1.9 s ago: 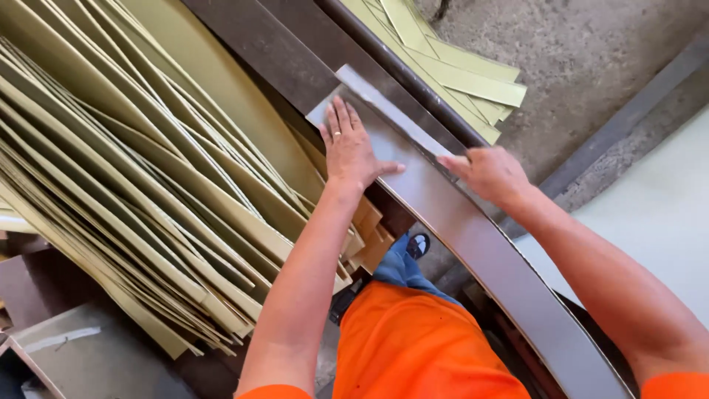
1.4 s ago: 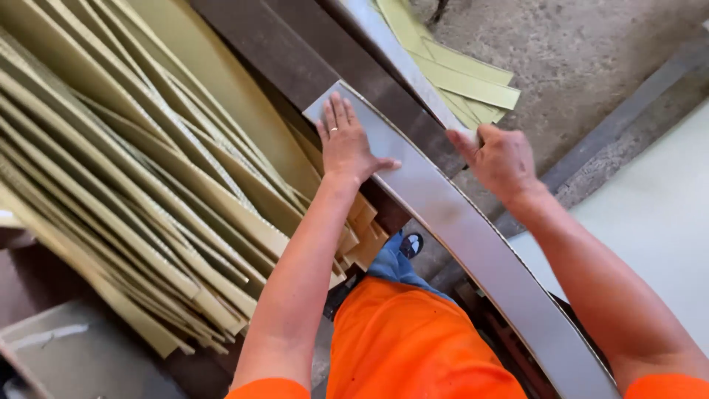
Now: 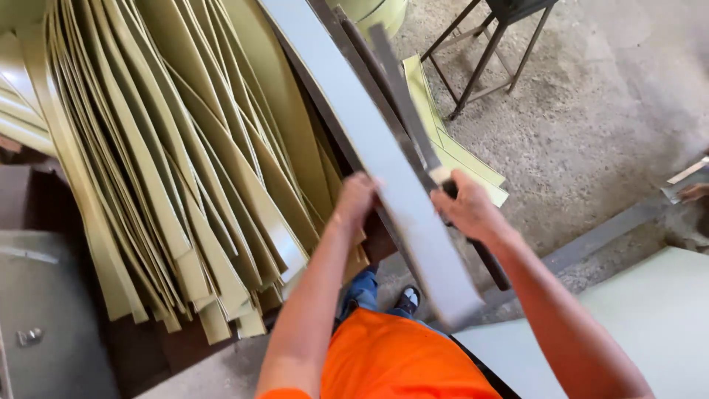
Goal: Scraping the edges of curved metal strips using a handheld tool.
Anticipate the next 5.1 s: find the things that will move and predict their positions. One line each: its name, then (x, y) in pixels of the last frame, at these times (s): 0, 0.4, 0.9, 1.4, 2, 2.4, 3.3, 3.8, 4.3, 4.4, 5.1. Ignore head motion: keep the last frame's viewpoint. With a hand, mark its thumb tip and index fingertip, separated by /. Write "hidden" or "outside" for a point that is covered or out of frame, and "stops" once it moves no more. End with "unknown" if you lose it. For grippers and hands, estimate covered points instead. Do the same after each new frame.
curved gray metal strip: (357, 116) (330, 86) (345, 107) (344, 109) (346, 119) (353, 114) (355, 110) (358, 119) (349, 121) (353, 122) (354, 119)
long flat metal tool with black handle: (414, 124) (394, 169) (427, 209) (457, 180) (485, 224) (461, 249) (459, 249) (441, 218) (450, 179) (487, 165) (469, 209)
left hand: (379, 182)/(382, 184) (377, 194)/(364, 203) (387, 172)/(373, 184) (386, 172)/(372, 184) (388, 168)/(368, 185) (411, 167)/(366, 167) (408, 168)/(401, 149) (386, 182)/(366, 191) (385, 179)/(372, 195) stops
right hand: (433, 193)/(443, 195) (412, 221)/(422, 223) (445, 261)/(456, 269) (469, 263)/(485, 276) (489, 283)/(494, 304) (482, 302)/(490, 326) (486, 309)/(495, 325) (463, 282)/(481, 292) (462, 257)/(478, 268) (465, 268)/(479, 277) (464, 284)/(480, 292)

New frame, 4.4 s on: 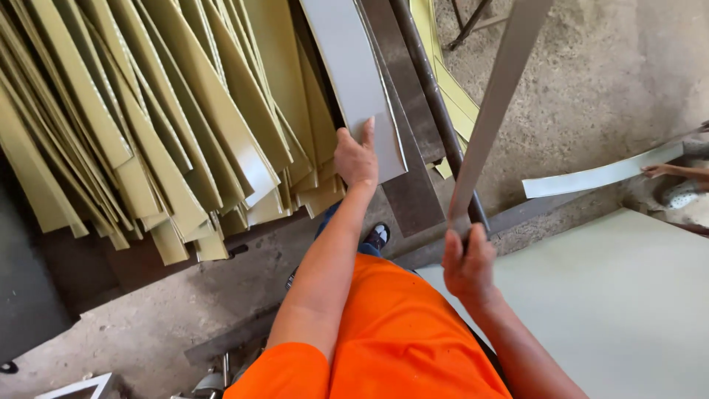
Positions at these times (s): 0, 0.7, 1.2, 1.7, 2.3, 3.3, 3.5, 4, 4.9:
curved gray metal strip: (342, 47) (344, 43) (338, 42) (342, 47) (339, 40) (343, 88) (341, 93) (331, 62) (329, 54)
long flat metal tool with black handle: (487, 122) (456, 171) (426, 163) (520, 80) (405, 143) (404, 195) (405, 211) (423, 165) (421, 115)
left hand: (371, 122)/(353, 141) (371, 123)/(353, 141) (373, 137)/(357, 150) (378, 161)/(346, 97) (380, 160)/(349, 95) (399, 226)/(365, 165) (370, 194)/(325, 126) (385, 165)/(343, 74) (382, 163)/(342, 73)
right hand: (442, 232)/(454, 243) (436, 248)/(450, 258) (431, 234)/(447, 247) (477, 173)/(470, 188) (429, 202)/(444, 213) (429, 261)/(446, 270) (427, 274)/(443, 284) (428, 236)/(436, 248) (421, 199)/(436, 216)

